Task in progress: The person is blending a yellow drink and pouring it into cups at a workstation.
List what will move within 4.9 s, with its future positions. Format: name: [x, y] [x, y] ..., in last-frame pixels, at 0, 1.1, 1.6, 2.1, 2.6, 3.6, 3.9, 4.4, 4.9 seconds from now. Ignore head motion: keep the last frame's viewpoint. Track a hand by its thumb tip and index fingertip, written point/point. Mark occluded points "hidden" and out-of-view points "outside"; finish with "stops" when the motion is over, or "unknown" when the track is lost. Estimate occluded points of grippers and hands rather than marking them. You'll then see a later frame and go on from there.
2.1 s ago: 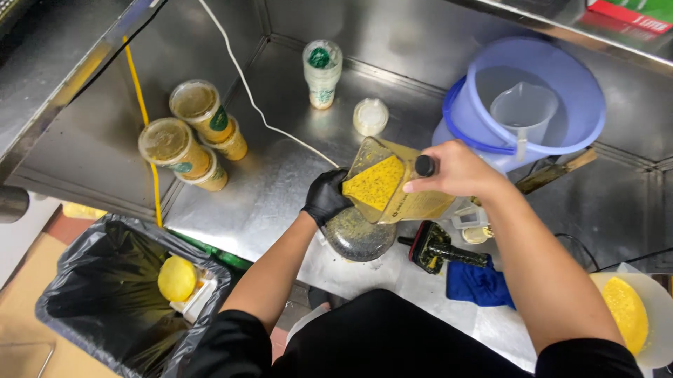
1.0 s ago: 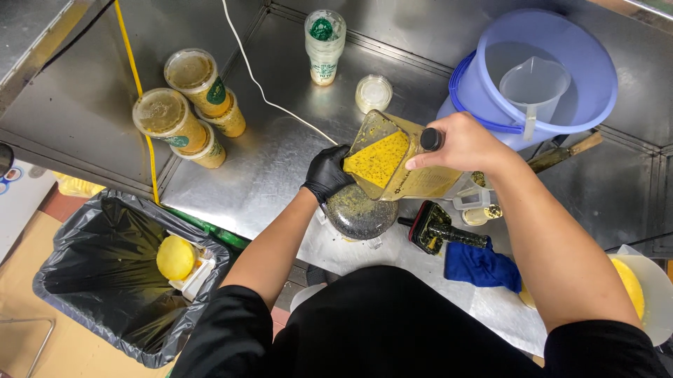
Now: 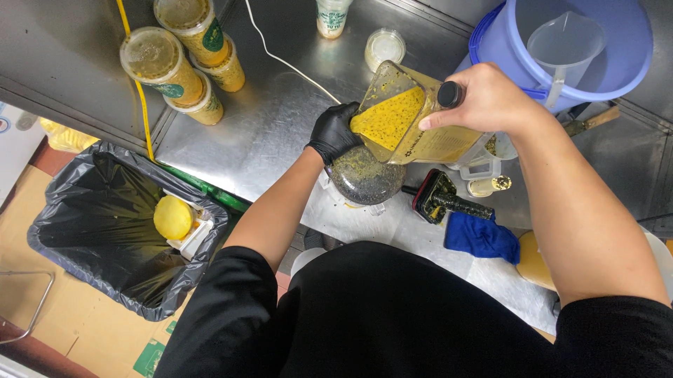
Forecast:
clear blender jar with black-tipped handle: [412, 118] [415, 117] [414, 117] [415, 117] [413, 117] [413, 117] [415, 118] [438, 121] [443, 100]
left hand: [367, 139]/[364, 112] [364, 137]/[362, 110] [364, 137]/[363, 112] [363, 138]/[362, 110] [364, 137]/[363, 112] [366, 138]/[363, 113] [366, 142]/[363, 109] [370, 138]/[367, 118] [391, 151]/[388, 104]
right hand: [425, 128]/[450, 115] [424, 127]/[450, 113] [422, 126]/[449, 113] [422, 126]/[452, 114] [422, 127]/[450, 112] [424, 125]/[446, 109] [440, 123]/[457, 113] [512, 109]/[495, 115] [460, 128]/[453, 128]

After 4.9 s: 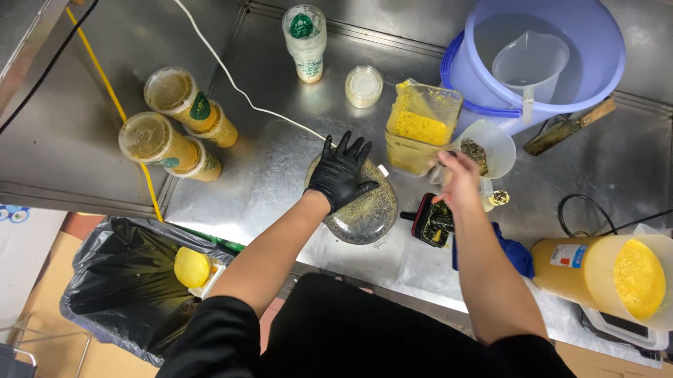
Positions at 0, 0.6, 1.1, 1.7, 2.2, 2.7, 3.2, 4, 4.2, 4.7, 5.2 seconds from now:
left hand: [377, 186]/[367, 142] [374, 188]/[370, 140] [374, 175]/[362, 133] [375, 162]/[362, 124] [370, 158]/[357, 123] [369, 171]/[357, 135] stops
right hand: [441, 154]/[436, 153] [425, 177]/[429, 175] [405, 259]/[406, 257] [434, 287]/[432, 283] [426, 281]/[421, 277] [369, 242]/[373, 234] [368, 239]/[368, 237] [370, 238]/[369, 237] [370, 237]/[369, 236] [368, 238]/[368, 237] [367, 239]/[366, 242]

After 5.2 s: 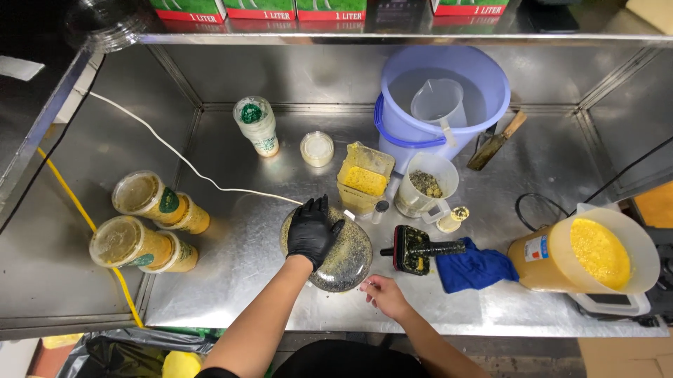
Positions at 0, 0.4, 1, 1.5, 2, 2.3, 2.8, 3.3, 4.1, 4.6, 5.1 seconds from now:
small clear plastic juice jug: hidden hidden [356, 280] [365, 288] [429, 289] [519, 253] [578, 217] [625, 230] [428, 280] [357, 280] hidden
left hand: [342, 222]/[323, 195] [341, 221]/[323, 195] [340, 220]/[322, 192] [340, 220]/[324, 191] [335, 222]/[320, 193] [335, 222]/[320, 193] [329, 223]/[314, 194] [324, 220]/[311, 192] [321, 228]/[309, 199] [330, 227]/[312, 200] [322, 228]/[306, 201]
right hand: [361, 287]/[361, 290] [362, 284]/[366, 292] [364, 291]/[367, 300] [379, 307]/[380, 315] [440, 319]/[438, 326] [524, 284]/[519, 291] [589, 249]/[580, 251] [594, 257]/[592, 256] [444, 313]/[439, 317] [371, 296]/[372, 302] [365, 215]/[373, 212]

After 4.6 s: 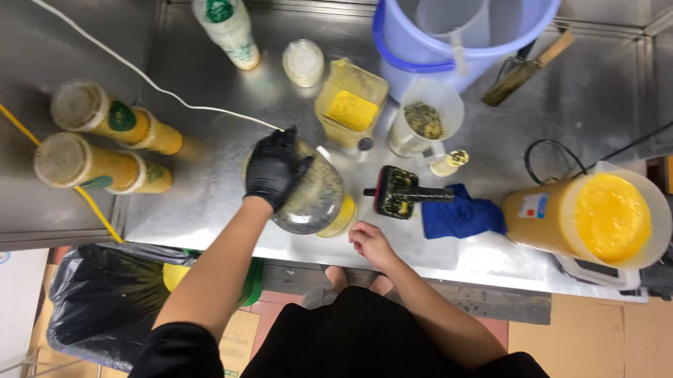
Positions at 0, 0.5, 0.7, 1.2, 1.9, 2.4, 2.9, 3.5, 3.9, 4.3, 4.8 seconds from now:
clear blender jar with black-tipped handle: [350, 106] [350, 106] [339, 105] [357, 112] [328, 145] [308, 149] [303, 153] [302, 154] [300, 154] stops
left hand: [310, 160]/[290, 127] [300, 161]/[284, 128] [298, 160]/[282, 127] [295, 170]/[286, 133] [301, 174]/[284, 139] [298, 175]/[283, 137] [293, 169]/[283, 139] stops
right hand: [351, 233]/[352, 239] [353, 149]/[362, 146] [348, 125]/[351, 134] [383, 133]/[391, 124] [357, 154]/[373, 124] [327, 158]/[337, 115] [313, 163]/[335, 126] [311, 164]/[339, 126] [309, 164]/[333, 126] [304, 164]/[332, 134] [298, 168]/[329, 139]

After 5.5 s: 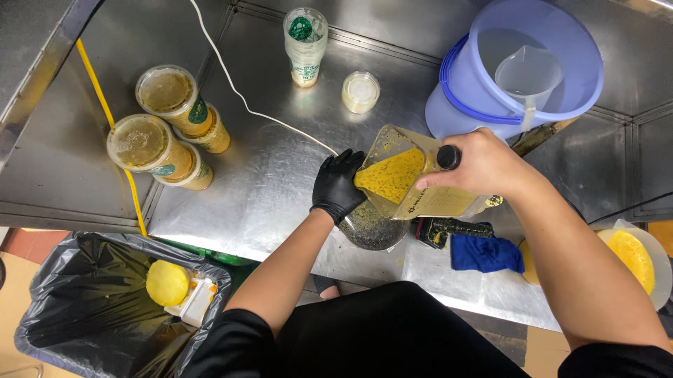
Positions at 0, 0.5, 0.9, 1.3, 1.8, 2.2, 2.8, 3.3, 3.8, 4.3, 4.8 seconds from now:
clear blender jar with black-tipped handle: [414, 176] [415, 176] [418, 178] [418, 178] [426, 179] stops
right hand: [420, 188]/[449, 167] [420, 188]/[451, 167] [419, 188]/[447, 168] [418, 189]/[447, 169] [417, 185]/[441, 166] stops

